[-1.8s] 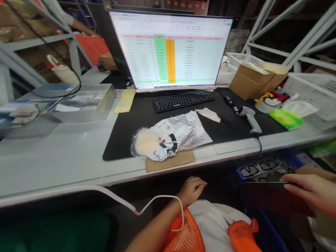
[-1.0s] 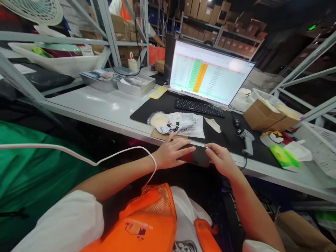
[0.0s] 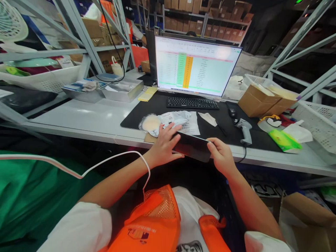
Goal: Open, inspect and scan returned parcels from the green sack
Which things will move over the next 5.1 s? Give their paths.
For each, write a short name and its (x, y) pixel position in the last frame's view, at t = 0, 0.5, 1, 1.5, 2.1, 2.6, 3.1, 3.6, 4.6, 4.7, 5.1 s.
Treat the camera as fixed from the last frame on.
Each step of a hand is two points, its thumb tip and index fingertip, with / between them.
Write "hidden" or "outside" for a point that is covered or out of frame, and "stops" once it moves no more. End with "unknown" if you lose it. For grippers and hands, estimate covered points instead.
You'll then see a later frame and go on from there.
smartphone: (192, 147) (175, 130) (182, 140) (187, 143) (189, 147) (189, 147) (185, 144) stops
left hand: (184, 155)/(181, 135) (179, 146)/(172, 127) (181, 155)/(180, 139) (183, 161)/(184, 138) (179, 170)/(185, 140) (178, 167)/(186, 141) (176, 162)/(183, 139) stops
right hand: (207, 143)/(203, 144) (181, 143)/(182, 139) (193, 138)/(196, 127) (194, 144)/(198, 132) (196, 146)/(198, 133) (194, 143)/(197, 135) (185, 158)/(194, 132) (191, 148)/(195, 132) (190, 145)/(194, 134) (188, 148)/(194, 133) (187, 149)/(193, 133)

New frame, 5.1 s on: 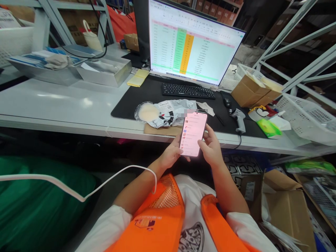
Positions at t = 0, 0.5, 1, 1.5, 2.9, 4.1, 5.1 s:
smartphone: (193, 134) (193, 134) (193, 134) (192, 134) (188, 132) (181, 127) (186, 126)
left hand: (185, 152)/(188, 130) (185, 152)/(188, 129) (184, 153)/(188, 129) (184, 153)/(188, 129) (181, 150)/(182, 124) (170, 129)/(181, 128) (169, 141)/(161, 110)
right hand: (196, 139)/(201, 123) (197, 138)/(200, 123) (198, 136)/(200, 122) (198, 139)/(203, 120) (193, 151)/(199, 126) (191, 147)/(196, 127) (207, 121)/(204, 115)

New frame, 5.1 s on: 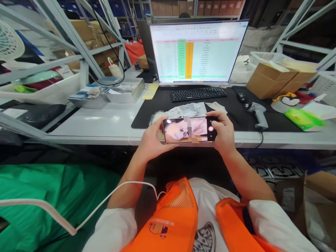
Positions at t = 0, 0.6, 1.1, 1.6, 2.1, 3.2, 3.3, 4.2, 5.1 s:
smartphone: (191, 130) (191, 121) (184, 105) (184, 101) (184, 101) (186, 99) (186, 98) (175, 96) (167, 97)
left hand: (177, 144)/(167, 117) (180, 141)/(166, 110) (175, 122)/(161, 97) (175, 116)/(162, 97) (174, 118)/(164, 97) (175, 116)/(166, 93) (175, 116)/(166, 93) (161, 89)/(173, 93) (167, 99)/(167, 96)
right hand: (211, 122)/(206, 116) (210, 118)/(208, 103) (201, 102)/(198, 88) (199, 97)/(196, 86) (199, 97)/(197, 86) (202, 96)/(199, 83) (202, 95)/(200, 83) (191, 100)/(187, 97) (233, 95)/(236, 93)

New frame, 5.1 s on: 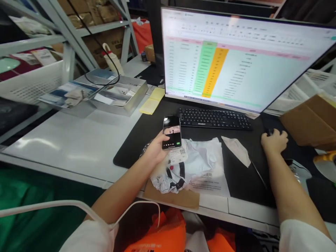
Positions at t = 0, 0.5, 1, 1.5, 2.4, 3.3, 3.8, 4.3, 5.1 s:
smartphone: (172, 132) (161, 126) (158, 127) (162, 126) (159, 126) (156, 128) (164, 128) (167, 130) (155, 124)
left hand: (170, 138)/(172, 128) (161, 134)/(159, 120) (159, 132)/(157, 119) (160, 131)/(159, 119) (167, 137)/(157, 119) (159, 130)/(155, 118) (160, 129)/(157, 117) (162, 128)/(162, 119) (151, 119)/(153, 116)
right hand: (263, 132)/(268, 131) (263, 133)/(268, 134) (267, 133)/(272, 130) (269, 135)/(275, 131) (266, 133)/(273, 130) (264, 132)/(275, 130) (264, 132)/(276, 130) (266, 132)/(272, 129) (267, 134)/(272, 130)

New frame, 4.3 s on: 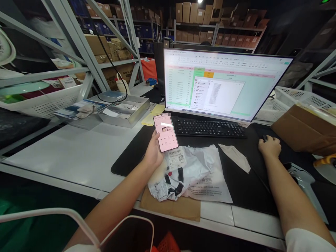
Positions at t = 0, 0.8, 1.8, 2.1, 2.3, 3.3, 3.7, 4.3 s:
smartphone: (166, 132) (155, 131) (154, 140) stops
left hand: (161, 132)/(162, 126) (152, 127)/(154, 126) (195, 136)/(190, 129) (195, 134)/(190, 128) (197, 133)/(190, 128) (193, 127)/(189, 125) (174, 148)/(175, 143) (174, 151)/(177, 144)
right hand: (261, 139)/(267, 136) (263, 141)/(267, 137) (199, 133)/(196, 130) (201, 132)/(199, 128) (204, 132)/(202, 130) (210, 129)/(215, 126) (234, 131)/(235, 132) (292, 181)/(296, 183)

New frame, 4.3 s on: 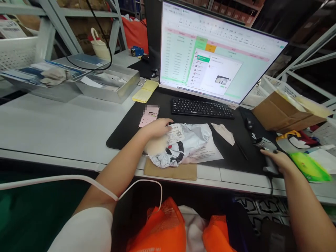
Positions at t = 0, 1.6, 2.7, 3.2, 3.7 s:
smartphone: (149, 116) (151, 117) (147, 112) (140, 100) (145, 102)
gray barcode scanner: (269, 153) (265, 142) (267, 144) stops
left hand: (170, 128)/(173, 121) (152, 109)/(150, 105) (153, 113)/(138, 99) (136, 88)/(142, 94) (149, 99)/(125, 85)
right hand: (260, 150)/(263, 151) (265, 140)/(264, 147) (217, 106)/(219, 103) (244, 118)/(248, 118) (246, 121)/(250, 119)

